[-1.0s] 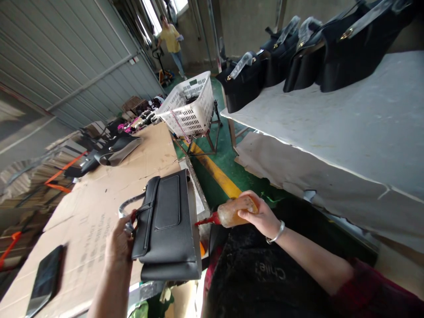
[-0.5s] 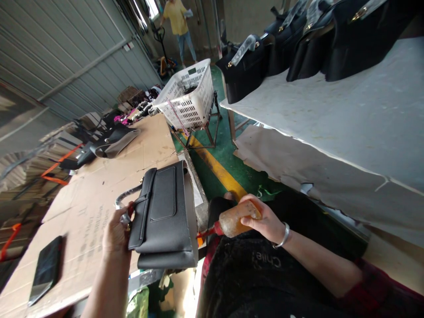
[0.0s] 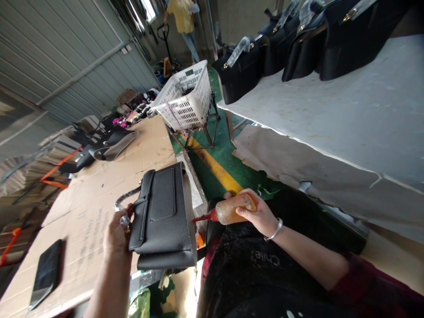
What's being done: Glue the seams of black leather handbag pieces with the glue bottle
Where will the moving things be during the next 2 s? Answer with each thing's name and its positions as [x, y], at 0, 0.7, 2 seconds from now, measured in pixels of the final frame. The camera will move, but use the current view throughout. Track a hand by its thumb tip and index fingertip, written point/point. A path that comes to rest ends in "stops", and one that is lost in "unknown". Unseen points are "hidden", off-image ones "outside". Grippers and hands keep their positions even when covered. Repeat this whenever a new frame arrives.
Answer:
amber glue bottle with red nozzle: [231, 210] [234, 221] [234, 223]
right hand: [235, 209]/[239, 200] [237, 219]/[241, 210] [239, 222]/[242, 211]

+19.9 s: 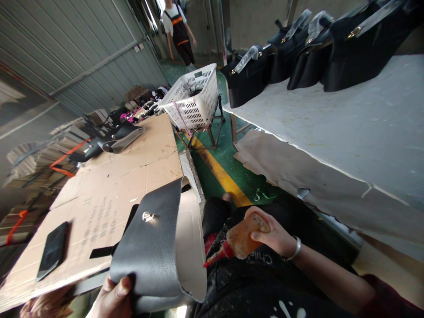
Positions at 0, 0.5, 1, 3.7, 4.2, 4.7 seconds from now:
black leather handbag piece: [158, 246] [160, 243] [160, 244] hidden [158, 205] [158, 205]
amber glue bottle with red nozzle: [244, 237] [241, 218] [246, 250] [227, 200] [228, 190] [245, 198]
left hand: [128, 273]/[129, 248] [131, 272]/[131, 246] [136, 269]/[137, 248] unknown
right hand: [248, 235]/[249, 224] [244, 215]/[247, 208] [250, 243]/[250, 235] [231, 195]/[233, 190] [231, 189]/[236, 182] [249, 194]/[251, 191]

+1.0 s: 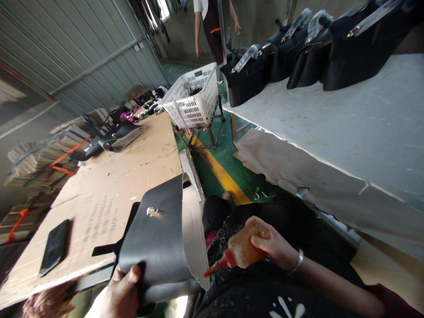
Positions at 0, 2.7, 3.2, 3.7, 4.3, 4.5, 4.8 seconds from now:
black leather handbag piece: [160, 240] hidden [158, 203] stops
amber glue bottle with red nozzle: [245, 246] [227, 197] [227, 188] [244, 196] [234, 195] [233, 194] [232, 206]
right hand: [249, 239]/[248, 232] [230, 192]/[233, 188] [230, 186]/[235, 180] [248, 191]/[250, 189] [235, 197]/[242, 189] [235, 195]/[241, 187] [235, 201]/[239, 196]

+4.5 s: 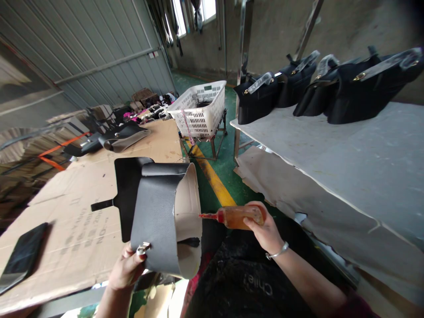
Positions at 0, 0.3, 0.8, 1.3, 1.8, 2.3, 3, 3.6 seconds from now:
black leather handbag piece: [159, 215] [159, 215] [160, 215] [161, 215] [160, 213] [161, 213] [162, 211] [163, 207]
amber glue bottle with red nozzle: [240, 216] [238, 230] [242, 224] [238, 220] [240, 238] [246, 245] [242, 242] [254, 229]
left hand: [144, 254]/[145, 247] [145, 254]/[147, 247] [144, 253]/[146, 245] [144, 254]/[147, 246] [146, 253]/[148, 246] [146, 251]/[147, 244] [146, 248]/[148, 242] [141, 221]/[145, 214]
right hand: [242, 217]/[248, 208] [242, 225]/[245, 218] [245, 223]/[249, 214] [241, 219]/[245, 212] [245, 236]/[248, 227] [250, 244]/[253, 232] [248, 241]/[249, 229] [264, 223]/[260, 218]

